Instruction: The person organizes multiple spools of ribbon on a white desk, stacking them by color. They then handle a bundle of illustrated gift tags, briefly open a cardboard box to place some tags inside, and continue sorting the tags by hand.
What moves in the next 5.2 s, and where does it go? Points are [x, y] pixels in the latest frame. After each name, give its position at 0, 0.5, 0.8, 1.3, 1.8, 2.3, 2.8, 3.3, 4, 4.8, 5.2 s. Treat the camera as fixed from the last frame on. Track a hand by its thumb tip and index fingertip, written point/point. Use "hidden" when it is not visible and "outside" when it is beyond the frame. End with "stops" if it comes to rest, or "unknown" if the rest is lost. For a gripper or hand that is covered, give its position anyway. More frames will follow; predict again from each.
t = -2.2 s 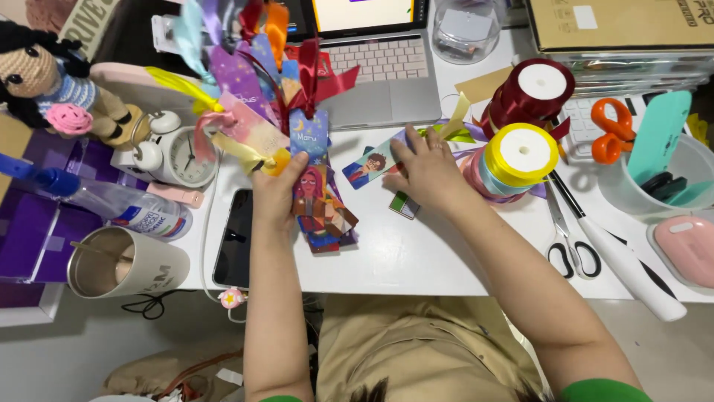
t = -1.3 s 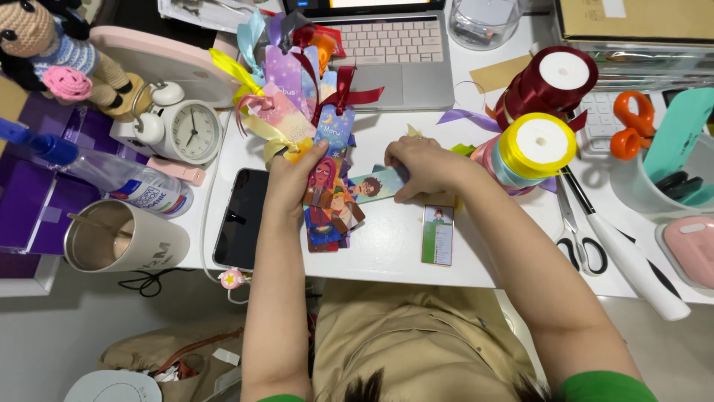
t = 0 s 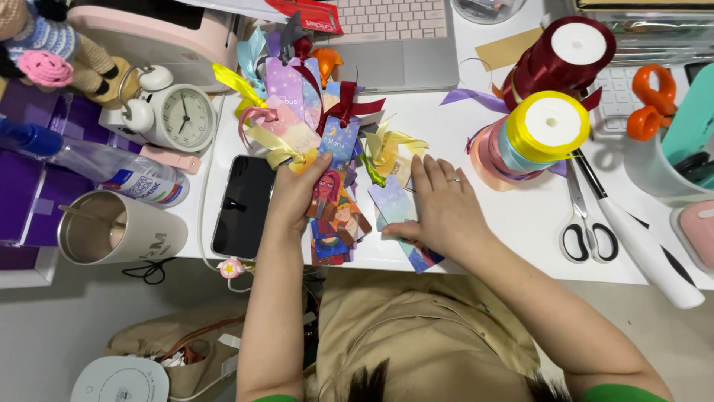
large bundle of ribboned illustrated tags: [317, 151] [299, 149] [297, 148] [301, 147] [281, 139] [281, 139] [281, 142] [283, 142] [379, 149] [416, 147] [409, 128]
suited man tag with green ribbon: [404, 223] [396, 200] [406, 162] [411, 157] [410, 159] [410, 159] [410, 159] [410, 159] [410, 159] hidden hidden
yellow red-haired girl tag with cream ribbon: [404, 170] [404, 170] [404, 170] [404, 170] [356, 150] [363, 157] [359, 172] [375, 172] [427, 179] hidden hidden
tag with green and white panel: [428, 201] [419, 216] [419, 216] [419, 216] [376, 172] [388, 142] [399, 183] hidden hidden hidden hidden
flat brown cardboard box: [658, 6] [658, 6] [658, 6] [658, 6] [658, 6] [658, 6] [658, 6] [658, 6] [658, 6] outside outside
left hand: [339, 156]/[324, 151] [326, 149]/[314, 148] [322, 148]/[313, 148] [325, 150]/[310, 147] [300, 135]/[282, 138] [298, 136]/[283, 139] [300, 136]/[282, 140] [307, 140]/[292, 144] [388, 168]/[375, 173] [436, 224]/[381, 148] [444, 214]/[410, 155]
right hand: [380, 235]/[415, 159] [398, 208]/[397, 160] [414, 161]/[418, 150] [431, 146]/[435, 99] [363, 182]/[374, 136] [393, 150]/[390, 139] [375, 165]/[382, 146] [377, 187]/[380, 156] [554, 153]/[557, 92] outside outside

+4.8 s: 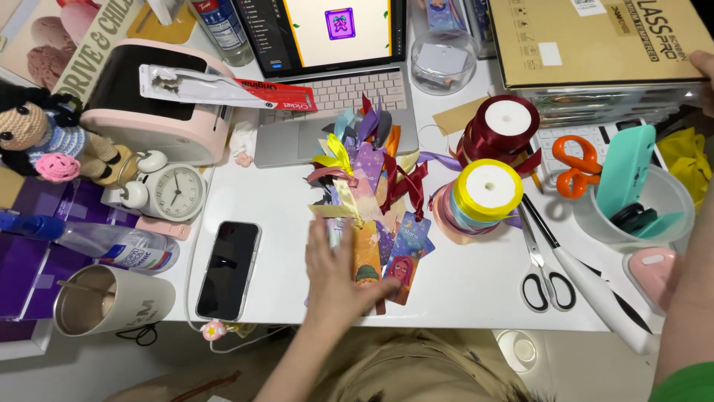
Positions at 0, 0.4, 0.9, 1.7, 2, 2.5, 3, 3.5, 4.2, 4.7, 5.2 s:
large bundle of ribboned illustrated tags: [366, 218] [354, 198] stops
flat brown cardboard box: [602, 36] [601, 31] [622, 33] [666, 25] [631, 33] [365, 354] [368, 348] [372, 331] [379, 311] [388, 302] [386, 304]
small bundle of ribboned illustrated tags: hidden hidden hidden hidden hidden hidden hidden [368, 377] [361, 378] [342, 366] [340, 373]
suited man tag with light blue ribbon: hidden hidden hidden hidden hidden hidden hidden [370, 383] [367, 396] [351, 385] [348, 395]
left hand: [399, 282]/[345, 214] [407, 272]/[373, 217] [393, 263]/[361, 215] [387, 263]/[356, 213] [350, 257]/[295, 205] [284, 307]/[233, 247] [329, 272]/[316, 249] [247, 255]/[264, 271] [227, 240]/[251, 253] [236, 242]/[263, 258] [238, 240]/[264, 253]
right hand: [684, 55]/[688, 61] [686, 51]/[699, 23] outside outside outside [364, 215]/[363, 210] [415, 208]/[378, 222] [388, 223]/[383, 212] [389, 389]/[404, 342] [359, 385]/[369, 318] [342, 379]/[374, 292]

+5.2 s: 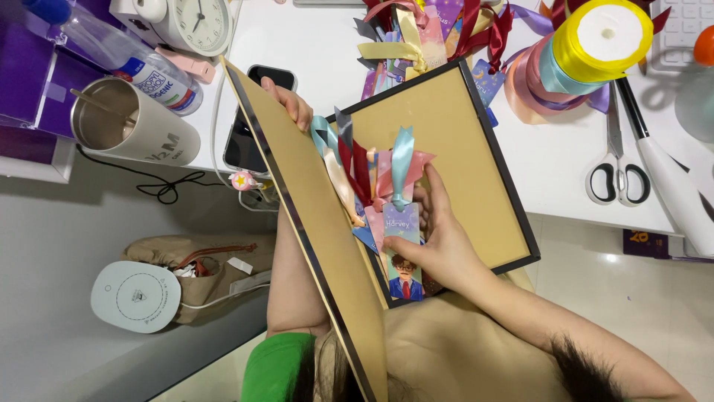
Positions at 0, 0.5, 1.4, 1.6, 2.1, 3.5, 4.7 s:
flat brown cardboard box: [430, 188] [420, 176] [415, 180] [414, 178] [417, 177] [399, 190] outside
small bundle of ribboned illustrated tags: [396, 229] [442, 189] [469, 184] [494, 171] [424, 189] [538, 174] [532, 163]
suited man tag with light blue ribbon: [403, 250] [451, 208] [477, 193] [500, 182] [431, 200] [545, 186] [541, 181]
left hand: [278, 89]/[305, 110] [279, 97]/[307, 113] [284, 105]/[310, 111] [282, 107]/[306, 109] [287, 113]/[310, 111] [354, 249]/[348, 233] outside
right hand: [385, 244]/[430, 164] [428, 202]/[440, 194] [464, 196]/[470, 190] [485, 175]/[491, 165] [413, 201]/[422, 179] [531, 191]/[515, 180] [499, 176]/[495, 141]

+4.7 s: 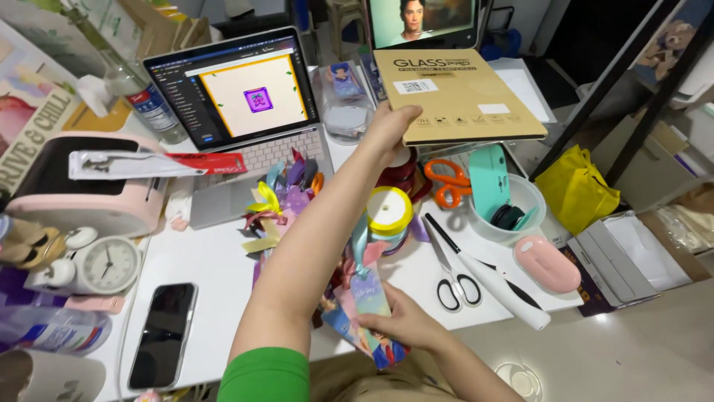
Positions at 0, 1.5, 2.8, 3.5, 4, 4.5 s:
flat brown cardboard box: [455, 95] [336, 164] stops
small bundle of ribboned illustrated tags: [363, 307] [280, 309] [253, 309] [202, 307] stops
suited man tag with light blue ribbon: [374, 318] [288, 317] [274, 311] [323, 298] [327, 303] [459, 274]
pink blonde girl tag with pink ribbon: hidden [274, 299] [249, 306] [215, 305] stops
left hand: [419, 110]/[416, 97] [269, 323]/[270, 297] [259, 321]/[251, 303] [208, 307]/[189, 294] [209, 305]/[191, 293] [205, 310]/[191, 293]
right hand: [357, 319]/[353, 289] [277, 308]/[288, 289] [289, 310]/[290, 293] [346, 298]/[340, 283] [347, 300]/[342, 284] [464, 285]/[466, 259]

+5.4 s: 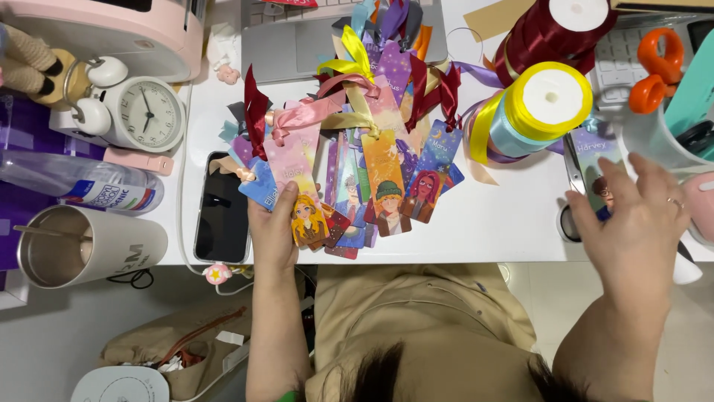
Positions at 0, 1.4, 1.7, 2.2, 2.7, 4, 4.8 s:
small bundle of ribboned illustrated tags: [288, 184] [335, 169] [338, 165] [336, 171] [291, 185] [321, 184] [305, 182]
suited man tag with light blue ribbon: [600, 170] [613, 183] stops
pink blonde girl tag with pink ribbon: [300, 186] [343, 171] [352, 169] [375, 165] [413, 125] [452, 106] [440, 114]
second pink blonde girl tag: hidden hidden hidden hidden [311, 137] [413, 114] [429, 119]
orange tag with green-hatted character: [386, 184] [384, 171] [389, 177] [397, 186] [406, 196] stops
reddish-brown tag with dark red ribbon: hidden hidden hidden hidden hidden [342, 127] [310, 145]
left hand: [291, 184]/[272, 164] [350, 171]/[331, 155] [357, 176]/[336, 158] [346, 171]/[331, 158] [295, 185]/[250, 144] [329, 190]/[293, 146] [308, 180]/[247, 137]
right hand: [574, 198]/[604, 163] [394, 164]/[390, 138] [364, 181]/[376, 163] [382, 168]/[379, 143] [425, 133]/[429, 82] [462, 92]/[467, 84] [447, 104]/[449, 81]

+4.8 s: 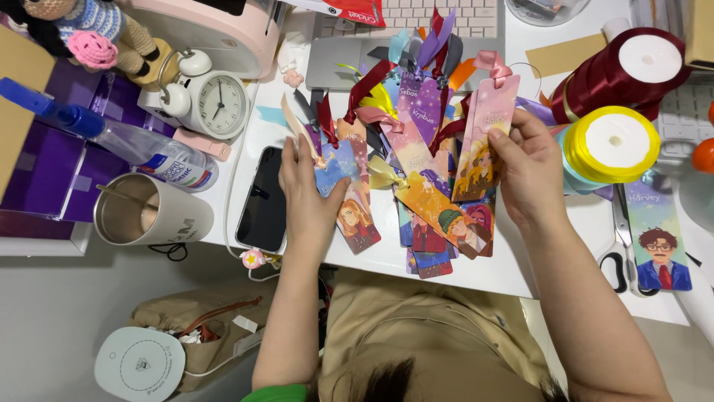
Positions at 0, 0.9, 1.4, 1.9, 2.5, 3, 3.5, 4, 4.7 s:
small bundle of ribboned illustrated tags: [344, 184] [331, 178] [343, 185] [330, 177] [314, 176] [313, 173] [311, 178] [332, 177] [355, 175]
pink blonde girl tag with pink ribbon: [484, 140] [483, 151] [482, 173] [487, 154] [503, 178] stops
second pink blonde girl tag: [471, 143] [472, 155] hidden hidden hidden [495, 174] stops
orange tag with green-hatted character: [442, 212] [442, 212] [442, 212] [442, 212] [442, 212] [438, 194] [454, 177] [479, 188] [479, 188]
reddish-brown tag with dark red ribbon: [355, 151] [350, 147] [353, 158] [356, 150] [353, 155] [355, 160] [359, 174] [387, 167] [401, 153]
left hand: [347, 183]/[299, 136] [407, 191]/[397, 167] [355, 194]/[314, 156] [341, 184]/[270, 146] [323, 184]/[278, 162] [328, 181]/[302, 168] [324, 182]/[289, 164] [345, 180]/[323, 166] [363, 178]/[362, 167]
right hand: [491, 131]/[496, 110] [495, 141]/[496, 114] [466, 137]/[467, 120] [476, 165]/[506, 120] [444, 173]/[462, 142] [424, 209]/[447, 157] [439, 192]/[469, 138] [376, 195]/[392, 187] [399, 170]/[398, 158]

